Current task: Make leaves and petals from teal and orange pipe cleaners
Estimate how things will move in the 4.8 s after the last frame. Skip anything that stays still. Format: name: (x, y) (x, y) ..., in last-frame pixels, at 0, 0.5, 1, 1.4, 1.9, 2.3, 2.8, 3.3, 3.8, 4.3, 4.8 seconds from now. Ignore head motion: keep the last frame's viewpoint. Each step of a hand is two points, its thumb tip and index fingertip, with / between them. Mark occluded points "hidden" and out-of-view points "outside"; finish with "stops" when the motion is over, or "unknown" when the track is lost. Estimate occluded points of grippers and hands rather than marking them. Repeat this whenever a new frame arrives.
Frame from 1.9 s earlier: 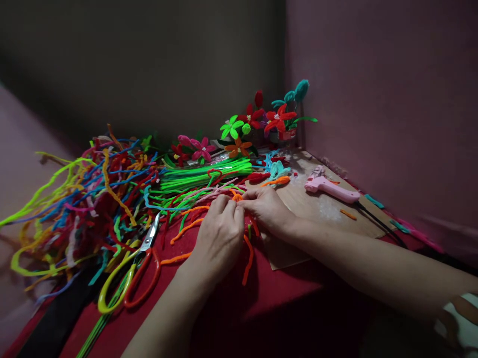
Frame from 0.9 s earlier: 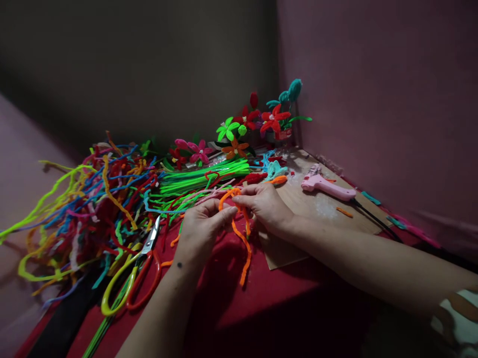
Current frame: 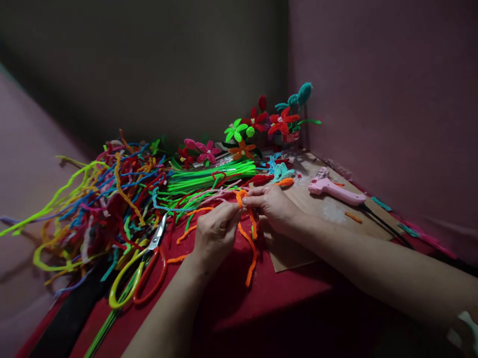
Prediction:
orange pipe cleaner petal: (243, 201) (242, 202) (241, 202) (245, 198) (243, 198) (245, 201) (240, 206) (240, 210) (242, 208) (236, 202) (231, 197)
left hand: (242, 212)/(244, 218) (242, 212)/(244, 211) (244, 212)/(240, 210) (244, 209)/(239, 200) (249, 208)/(243, 209) (249, 221)/(245, 223) (236, 223)/(238, 210) (243, 216)/(236, 223) (237, 208)/(232, 217) (235, 207)/(234, 213) (237, 208)/(233, 207)
right hand: (240, 203)/(245, 204) (240, 208)/(244, 207) (240, 208)/(247, 209) (240, 198)/(245, 198) (240, 197)/(247, 196) (244, 200)/(249, 196) (242, 203)/(246, 202) (237, 198)/(242, 208) (238, 194)/(245, 203) (233, 213)/(238, 215) (236, 199)/(244, 202)

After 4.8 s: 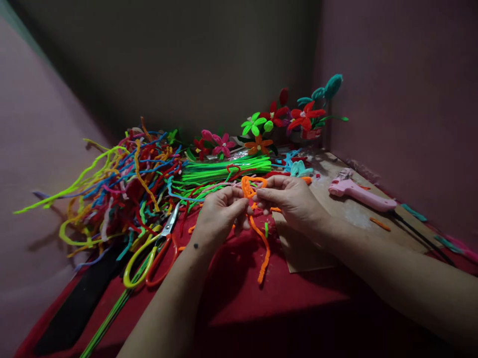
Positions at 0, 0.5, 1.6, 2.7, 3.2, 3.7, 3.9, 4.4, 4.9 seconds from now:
orange pipe cleaner petal: (250, 189) (250, 191) (254, 193) (252, 191) (249, 190) (257, 190) (258, 190) (259, 192) (260, 202)
left hand: (256, 200)/(251, 200) (257, 201)/(252, 201) (264, 207)/(255, 205) (262, 205)/(257, 198) (257, 203)/(253, 195) (262, 203)/(256, 204) (258, 204)/(249, 208) (259, 203)/(254, 201) (264, 205)/(254, 214)
right hand: (256, 191)/(263, 195) (253, 197)/(260, 202) (252, 203)/(251, 205) (256, 198)/(258, 202) (256, 191)/(257, 201) (256, 193)/(256, 195) (257, 190)/(258, 196) (257, 191)/(263, 198) (259, 188)/(265, 194)

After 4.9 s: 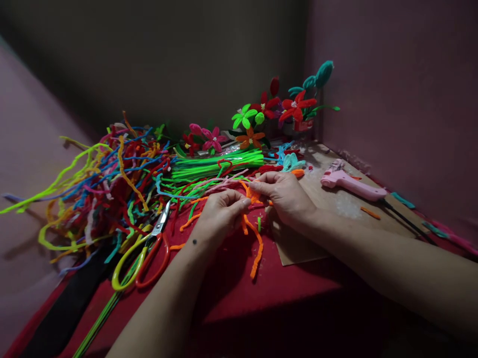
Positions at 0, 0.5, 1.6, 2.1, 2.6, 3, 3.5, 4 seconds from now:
right hand: (248, 182)/(255, 189) (252, 179)/(260, 187) (247, 184)/(246, 188) (244, 184)/(246, 194) (245, 184)/(250, 194) (245, 184)/(253, 196) (249, 174)/(249, 188) (247, 181)/(248, 184)

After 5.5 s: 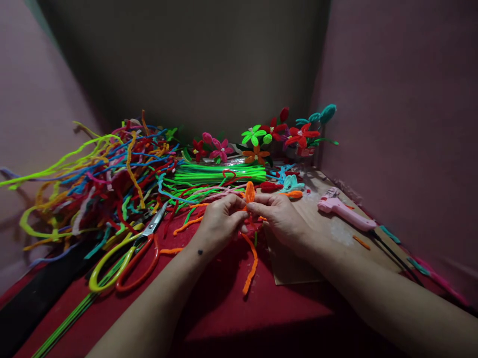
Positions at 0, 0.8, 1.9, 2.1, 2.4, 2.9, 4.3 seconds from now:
orange pipe cleaner petal: (249, 196) (250, 198) (249, 202) (249, 202) (248, 200) (245, 202) (242, 203)
left hand: (251, 213)/(248, 211) (238, 206)/(243, 205) (247, 210)/(249, 213) (248, 212)/(251, 214) (253, 209)/(251, 210) (250, 208)/(252, 205) (248, 208)/(251, 207)
right hand: (247, 204)/(243, 208) (249, 206)/(255, 217) (254, 207)/(256, 212) (255, 207)/(255, 212) (253, 206)/(253, 210) (253, 208)/(255, 215) (246, 212)/(250, 215)

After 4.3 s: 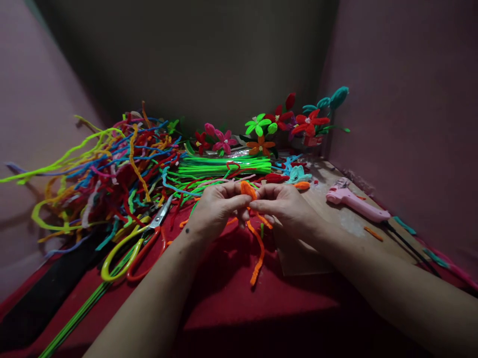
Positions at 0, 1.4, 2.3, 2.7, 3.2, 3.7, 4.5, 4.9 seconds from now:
orange pipe cleaner petal: (248, 194) (247, 196) (251, 194) (250, 198) (251, 199) (247, 202) (257, 189) (270, 177)
left hand: (254, 199)/(257, 198) (245, 207)/(251, 205) (256, 199)/(255, 200) (249, 189)/(249, 195) (251, 189)/(250, 193) (255, 201)/(248, 209) (256, 206)/(253, 215) (252, 190)/(251, 195)
right hand: (252, 204)/(256, 206) (252, 205)/(255, 209) (255, 202)/(265, 212) (255, 208)/(260, 212) (253, 209)/(264, 213) (248, 213)/(258, 221) (255, 197)/(265, 205) (266, 175)/(272, 188)

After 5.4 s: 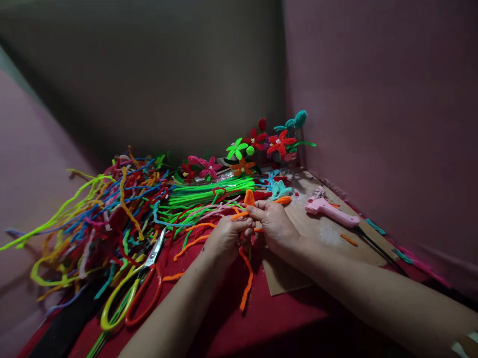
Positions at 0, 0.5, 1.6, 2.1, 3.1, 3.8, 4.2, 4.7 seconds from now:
orange pipe cleaner petal: (249, 202) (252, 195) (234, 216) (232, 220) (235, 220) (240, 215) stops
left hand: (259, 220)/(254, 224) (261, 225)/(258, 235) (239, 221)/(244, 212) (239, 225)/(241, 224) (241, 219)/(242, 223) (238, 212)/(240, 214) (241, 218)/(242, 219) (237, 214)/(240, 219)
right hand: (244, 204)/(251, 212) (246, 193)/(251, 202) (235, 224)/(244, 233) (236, 230)/(244, 239) (240, 233)/(249, 240) (240, 222)/(252, 230) (239, 229)/(247, 236) (239, 225)/(247, 231)

